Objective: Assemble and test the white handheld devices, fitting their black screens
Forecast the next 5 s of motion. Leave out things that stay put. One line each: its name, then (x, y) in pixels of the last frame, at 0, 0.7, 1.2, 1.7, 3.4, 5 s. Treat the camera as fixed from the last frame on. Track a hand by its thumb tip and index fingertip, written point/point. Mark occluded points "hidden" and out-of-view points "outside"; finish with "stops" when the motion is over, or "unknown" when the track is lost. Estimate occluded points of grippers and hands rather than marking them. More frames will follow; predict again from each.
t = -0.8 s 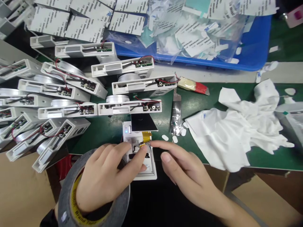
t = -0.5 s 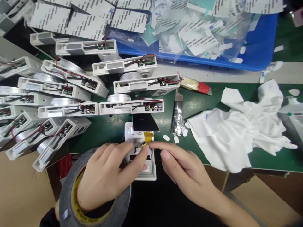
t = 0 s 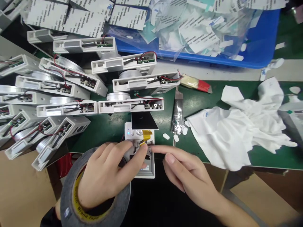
roll of black tape with yellow core: (96, 190) (98, 193) (98, 194) (98, 197) outside hidden
small piece of tape with white and blue backing: hidden hidden hidden hidden (119, 217) (130, 158)
left hand: (143, 158)/(142, 146) (134, 153)/(149, 152) (138, 153)/(150, 153) (138, 154)/(150, 148) outside/(112, 206) unknown
right hand: (165, 152)/(141, 150) (164, 158)/(148, 146) (166, 158)/(150, 147) (171, 148)/(170, 122) (134, 213)/(136, 217) (149, 181)/(130, 157)

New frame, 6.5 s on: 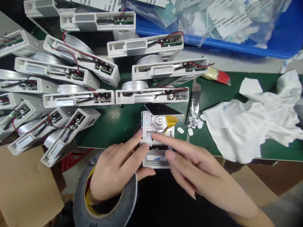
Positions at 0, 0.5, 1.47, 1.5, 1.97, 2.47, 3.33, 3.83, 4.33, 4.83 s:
roll of black tape with yellow core: (106, 192) (105, 192) (105, 191) (105, 191) (103, 190) (101, 191) (92, 197) outside outside (243, 117)
left hand: (157, 167)/(145, 146) (157, 167)/(143, 145) (155, 166)/(143, 147) (155, 166)/(144, 147) (154, 165)/(146, 145) (152, 164)/(146, 146) (142, 158)/(146, 139) unknown
right hand: (164, 150)/(143, 132) (167, 154)/(147, 139) (164, 150)/(143, 135) (163, 150)/(143, 134) (166, 155)/(146, 130) (181, 148)/(156, 128) (209, 156)/(194, 133) outside/(161, 217) unknown

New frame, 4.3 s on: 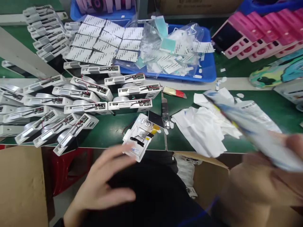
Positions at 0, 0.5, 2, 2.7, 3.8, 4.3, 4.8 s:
white handheld device with loose black screen: (139, 137) (140, 136) (133, 137) (131, 135) (136, 134) (135, 133) (135, 132)
roll of black tape with yellow core: (256, 131) (199, 118) stops
left hand: (139, 200)/(140, 156) (129, 150)/(127, 131) (126, 146)/(126, 130) (127, 149)/(125, 129) (126, 147)/(125, 131) stops
right hand: (216, 139)/(234, 128) (172, 136)/(169, 124) (133, 130)/(127, 130) (132, 132)/(125, 135) (130, 139)/(128, 137) (127, 133)/(126, 135) (129, 134)/(127, 136)

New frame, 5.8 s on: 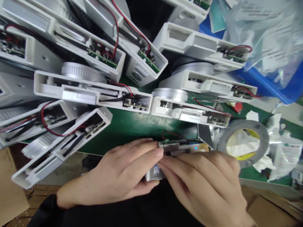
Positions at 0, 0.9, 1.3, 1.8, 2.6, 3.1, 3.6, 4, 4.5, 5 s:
white handheld device with loose black screen: (173, 152) (167, 150) (166, 150) (167, 150) (167, 148) (167, 148) (167, 148) (168, 148) (168, 147) (156, 172)
right hand: (168, 158)/(162, 158) (170, 155)/(161, 159) (169, 154)/(160, 159) (167, 160)/(156, 158) (164, 155)/(158, 158) (165, 154)/(157, 157) (164, 153)/(156, 156) (165, 152)/(155, 156) (165, 151)/(157, 156) (168, 156)/(158, 157)

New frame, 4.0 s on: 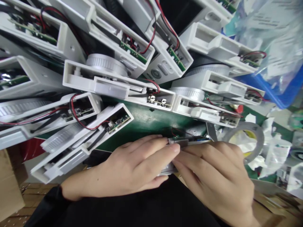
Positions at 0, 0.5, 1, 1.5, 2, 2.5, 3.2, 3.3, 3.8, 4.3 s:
white handheld device with loose black screen: (182, 145) (183, 144) (171, 168) (187, 160) (182, 158) (196, 162) (186, 159) (185, 159) (186, 159) (191, 158)
white tape backing strip with blue print: hidden hidden hidden (168, 164) (175, 168) hidden hidden hidden hidden hidden
left hand: (168, 169)/(176, 147) (168, 171)/(174, 146) (167, 171)/(179, 150) (167, 171)/(176, 147) (171, 174)/(172, 144) (169, 171)/(184, 141) (168, 170)/(180, 144) (167, 169)/(179, 145) (167, 169)/(175, 145) (166, 168)/(177, 149)
right hand: (177, 150)/(169, 153) (177, 148)/(171, 153) (185, 153)/(172, 154) (256, 168)/(237, 169) (198, 161)/(187, 164) (227, 160)/(223, 156) (194, 151)/(192, 152) (193, 151)/(191, 151) (196, 152)/(194, 153) (219, 150)/(222, 150)

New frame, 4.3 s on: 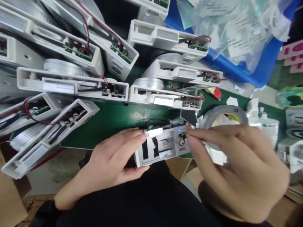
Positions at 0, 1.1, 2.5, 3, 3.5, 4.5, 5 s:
left hand: (143, 158)/(148, 138) (151, 154)/(153, 143) (149, 153)/(147, 141) (148, 153)/(149, 141) (148, 153)/(149, 141) (146, 155)/(149, 141) (146, 153)/(147, 138)
right hand: (187, 134)/(186, 133) (173, 138)/(171, 136) (173, 138)/(165, 138) (165, 136)/(162, 135) (170, 132)/(161, 135) (172, 130)/(164, 137) unknown

